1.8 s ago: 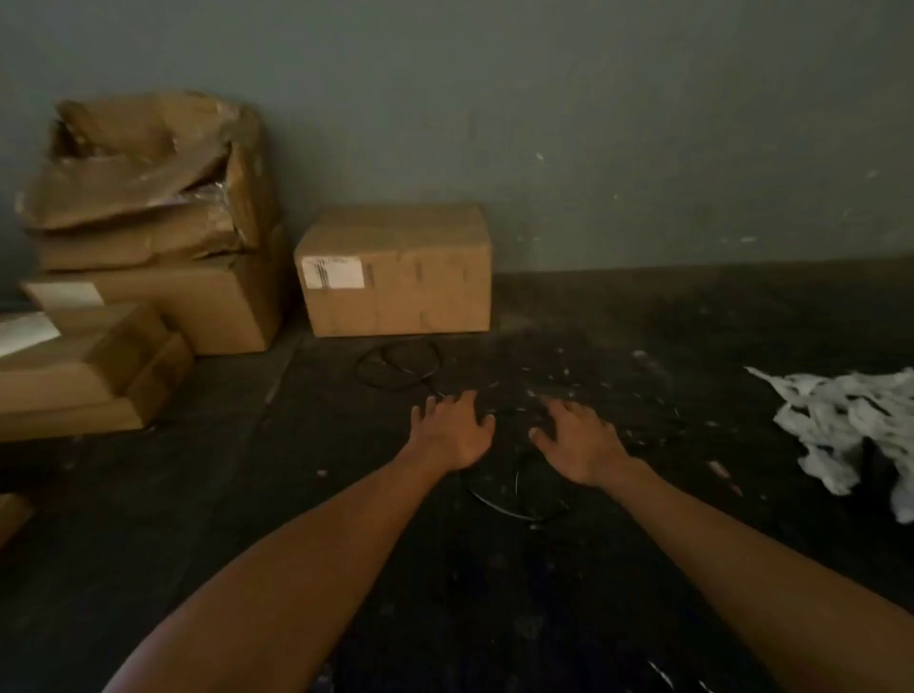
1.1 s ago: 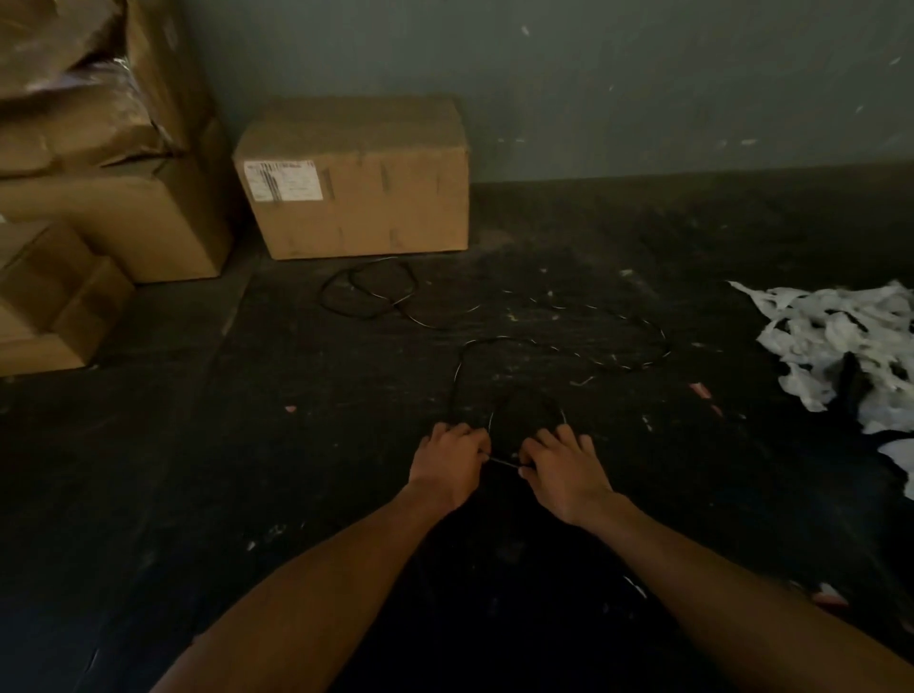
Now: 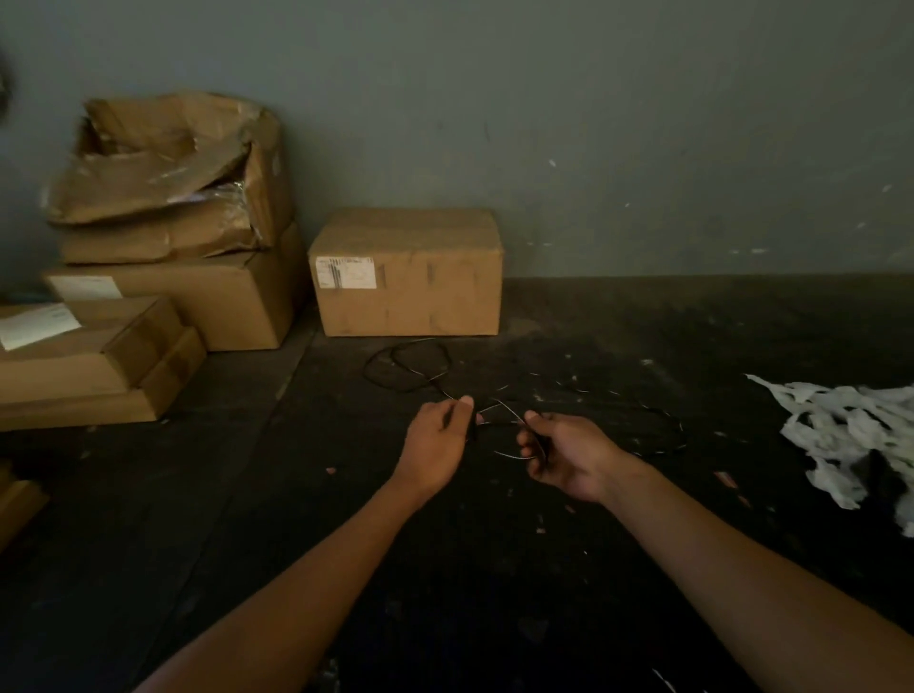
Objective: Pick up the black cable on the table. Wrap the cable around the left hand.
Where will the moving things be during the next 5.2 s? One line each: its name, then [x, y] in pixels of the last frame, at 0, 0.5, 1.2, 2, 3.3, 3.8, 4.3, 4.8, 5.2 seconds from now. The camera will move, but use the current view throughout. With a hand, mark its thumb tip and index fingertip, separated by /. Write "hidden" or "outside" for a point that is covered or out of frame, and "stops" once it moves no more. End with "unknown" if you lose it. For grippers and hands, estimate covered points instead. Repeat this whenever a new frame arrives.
black cable: [503, 409] [488, 389] [495, 379] [520, 425] [520, 436] [527, 438] [512, 456] [546, 363] [555, 385]
left hand: [466, 400]/[481, 413] [457, 379]/[469, 366] [496, 414]/[502, 400] [489, 331]/[525, 351] [430, 293]/[477, 290] [430, 294]/[475, 290] [421, 296]/[460, 287] [460, 351]/[502, 348] [470, 320]/[535, 313]
right hand: [528, 417]/[515, 423] [570, 345]/[511, 366] [474, 353]/[460, 368] [498, 327]/[489, 349] [466, 377]/[462, 401] [501, 354]/[491, 376] [444, 427]/[443, 440] [483, 268]/[479, 282] [481, 256]/[478, 266]

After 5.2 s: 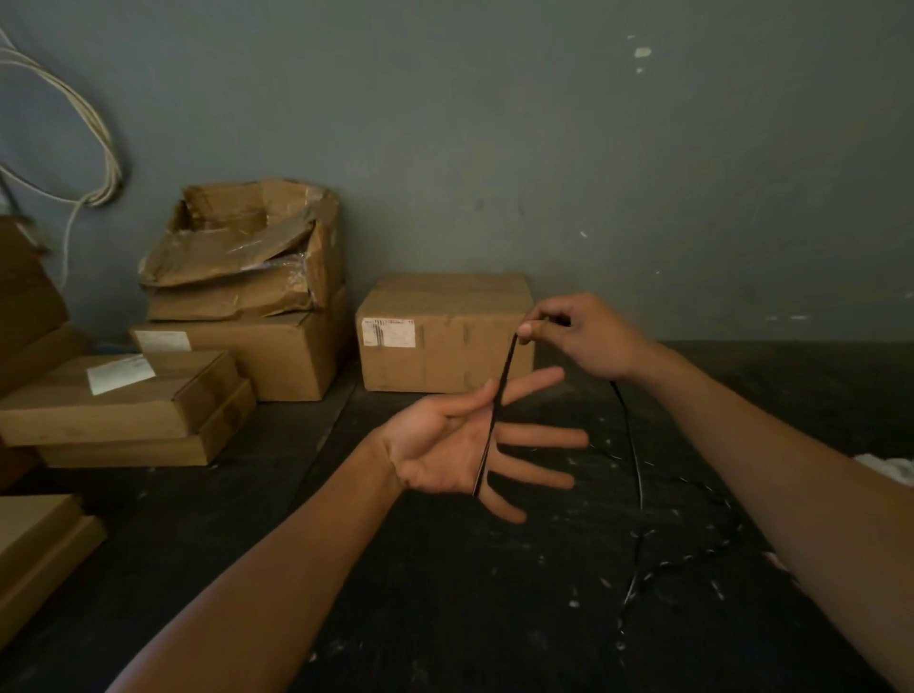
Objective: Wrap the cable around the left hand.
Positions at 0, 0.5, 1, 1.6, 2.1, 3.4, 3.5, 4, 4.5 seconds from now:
black cable: [586, 450] [490, 428] [484, 455] [473, 426] [449, 373] [429, 422] [428, 431] [410, 400] [383, 365]
left hand: [506, 387]/[565, 382] [467, 289]/[517, 271] [434, 354]/[468, 345] [469, 395]/[519, 387] [451, 301]/[500, 283] [433, 370]/[477, 369] [437, 386]/[484, 384] [413, 333]/[473, 314] [377, 292]/[417, 274]
right hand: [516, 328]/[514, 337] [461, 442]/[460, 472] [435, 426]/[447, 447] [484, 318]/[489, 322] [457, 425]/[448, 447] [436, 365]/[447, 358] [442, 347]/[446, 339] [461, 340]/[438, 346] [373, 479]/[364, 482]

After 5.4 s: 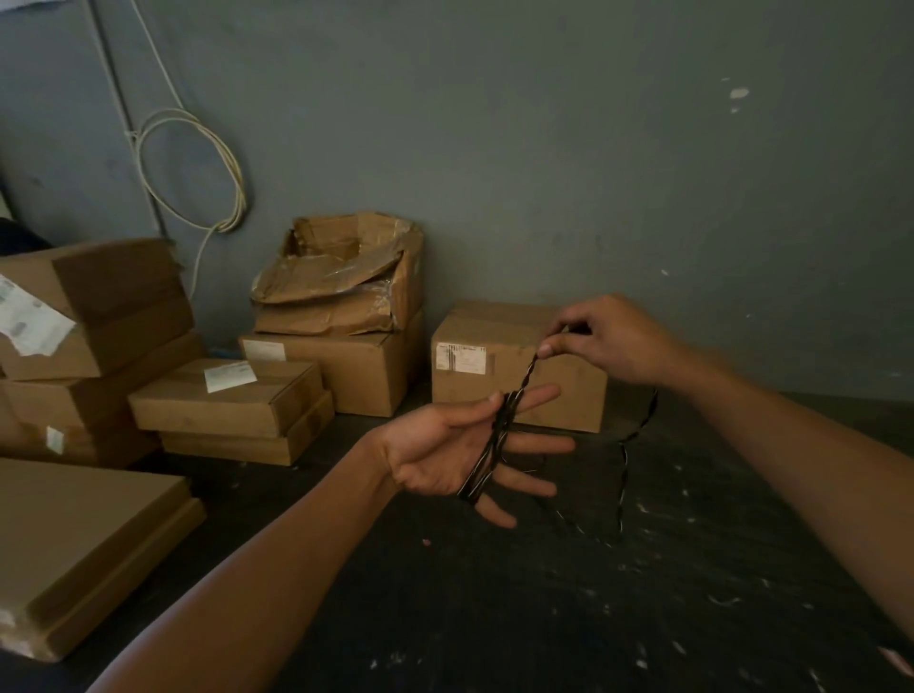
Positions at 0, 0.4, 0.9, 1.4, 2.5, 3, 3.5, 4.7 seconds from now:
black cable: [494, 447] [495, 424] [468, 370] [463, 423] [492, 408] [466, 341] [443, 410] [494, 369]
left hand: [512, 404]/[561, 400] [510, 369]/[572, 360] [475, 309]/[515, 296] [466, 367]/[502, 361] [500, 353]/[567, 338] [465, 281]/[506, 266] [442, 357]/[473, 348] [501, 310]/[548, 296]
right hand: [536, 348]/[535, 349] [544, 384]/[533, 396] [458, 476]/[441, 507] [479, 423]/[487, 444] [530, 387]/[514, 389] [461, 467]/[437, 485] [472, 414]/[470, 428] [491, 449]/[470, 469]

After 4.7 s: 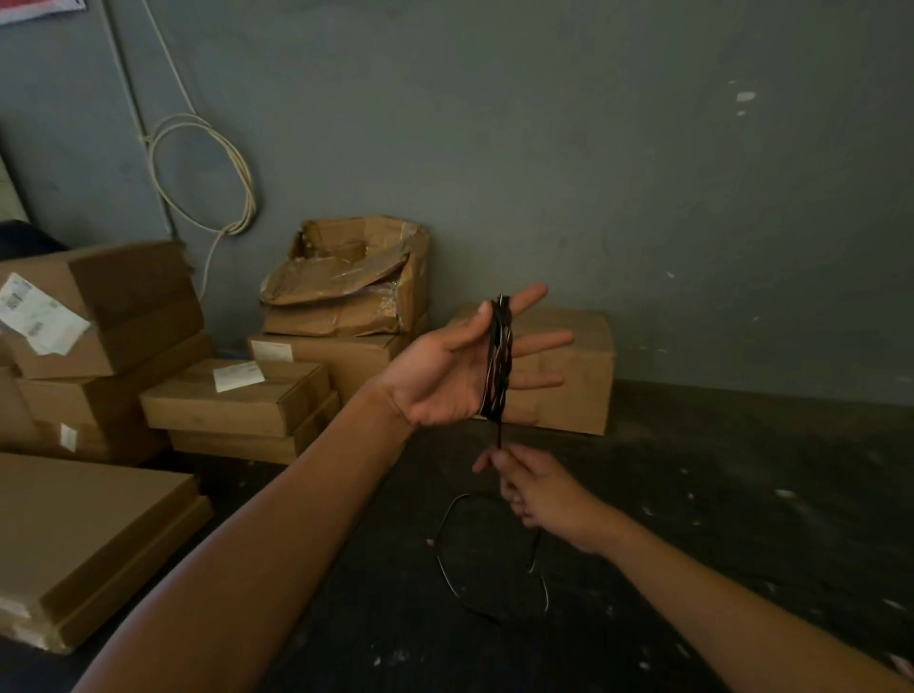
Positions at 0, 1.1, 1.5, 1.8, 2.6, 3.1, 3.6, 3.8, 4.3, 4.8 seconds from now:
black cable: [497, 369] [521, 459] [506, 438] [500, 366] [470, 372] [491, 453] [516, 455] [516, 416] [509, 301] [481, 350]
left hand: [504, 310]/[550, 297] [536, 417]/[574, 417] [523, 389]/[591, 385] [517, 317]/[581, 301] [458, 325]/[487, 315] [497, 414]/[531, 414] [534, 421]/[587, 411] [535, 378]/[596, 361] [516, 246]/[570, 230] [478, 301]/[516, 296]
right hand: [494, 448]/[473, 467] [541, 356]/[558, 381] [545, 343]/[554, 378] [533, 364]/[523, 398] [491, 405]/[489, 445] [524, 389]/[539, 399] [554, 355]/[553, 360] [549, 364]/[542, 377] [525, 406]/[514, 422] [509, 422]/[505, 449]

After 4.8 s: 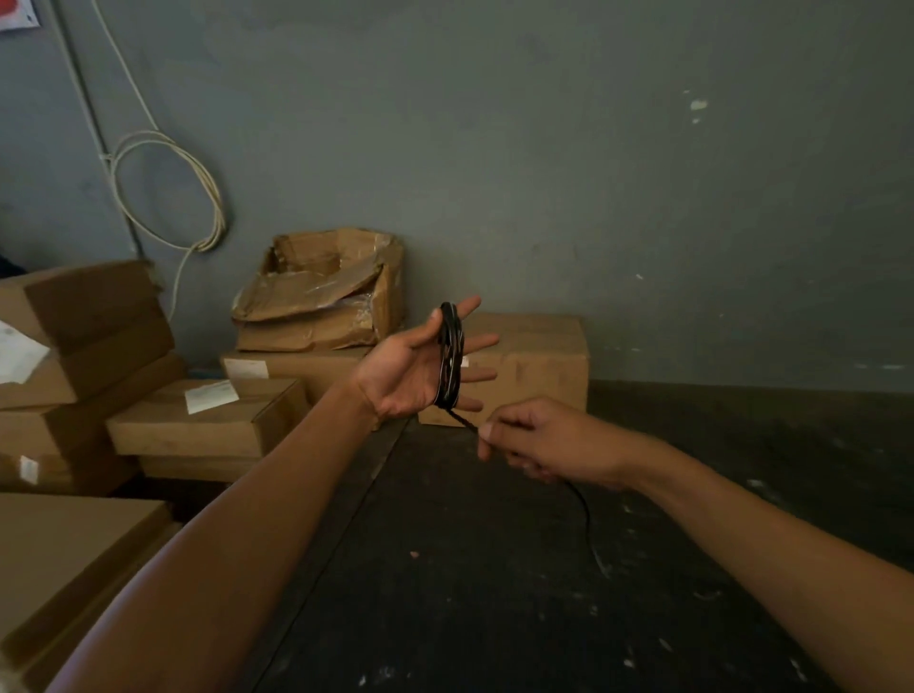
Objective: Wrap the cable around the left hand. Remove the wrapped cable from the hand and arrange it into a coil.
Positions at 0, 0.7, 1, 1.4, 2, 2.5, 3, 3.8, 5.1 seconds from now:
black cable: [450, 360] [498, 458] [496, 427] [490, 370] [475, 432] [502, 481] [508, 494] [544, 506] outside
left hand: [446, 311]/[483, 304] [515, 421]/[564, 414] [507, 386]/[571, 375] [497, 326]/[557, 313] [481, 392]/[516, 384] [514, 442]/[549, 464] [528, 456]/[535, 508] [527, 466]/[540, 475] [583, 677]/outside
right hand: [479, 430]/[476, 457] [533, 355]/[530, 359] [539, 391]/[532, 405] [494, 474]/[488, 492] [497, 488]/[489, 510] [521, 448]/[530, 427] [533, 470]/[507, 451] [536, 456]/[540, 470] outside

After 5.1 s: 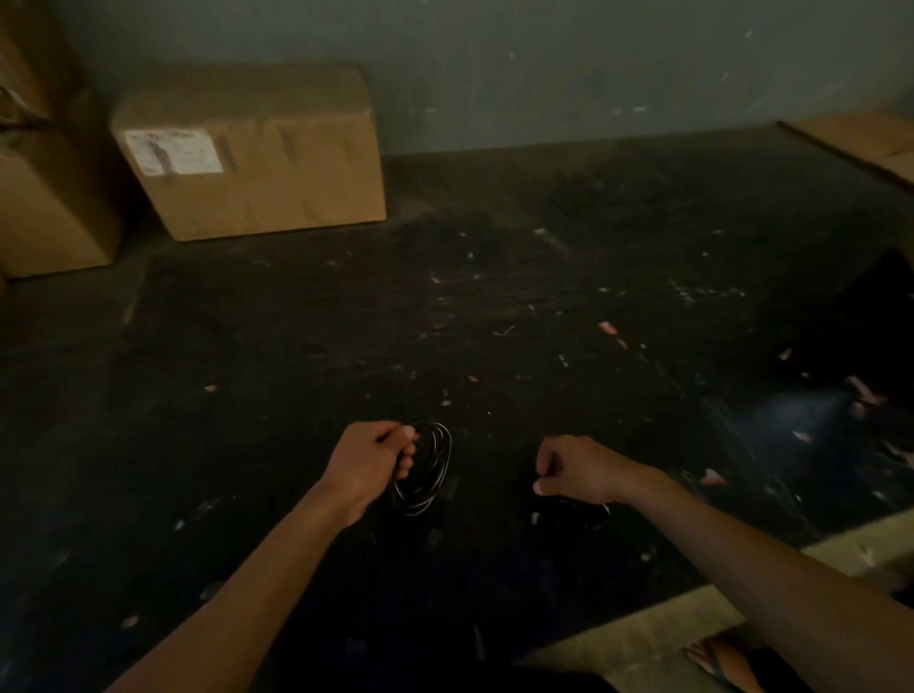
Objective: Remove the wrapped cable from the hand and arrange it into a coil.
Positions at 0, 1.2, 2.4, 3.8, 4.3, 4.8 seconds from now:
black cable: [423, 469] [410, 469] [395, 431] [383, 375] [381, 379] [380, 385]
small black cable tie: [560, 510] [568, 496] [390, 377] [379, 372] [372, 392] [370, 367]
left hand: [405, 431]/[420, 438] [390, 434]/[405, 434] [381, 391]/[398, 391] [366, 359]/[382, 345] [356, 360]/[356, 338] [372, 374]/[385, 361]
right hand: [533, 486]/[538, 474] [554, 487]/[545, 470] [393, 397]/[380, 349] [377, 374]/[375, 386] [366, 397]/[359, 403] [377, 382]/[360, 385]

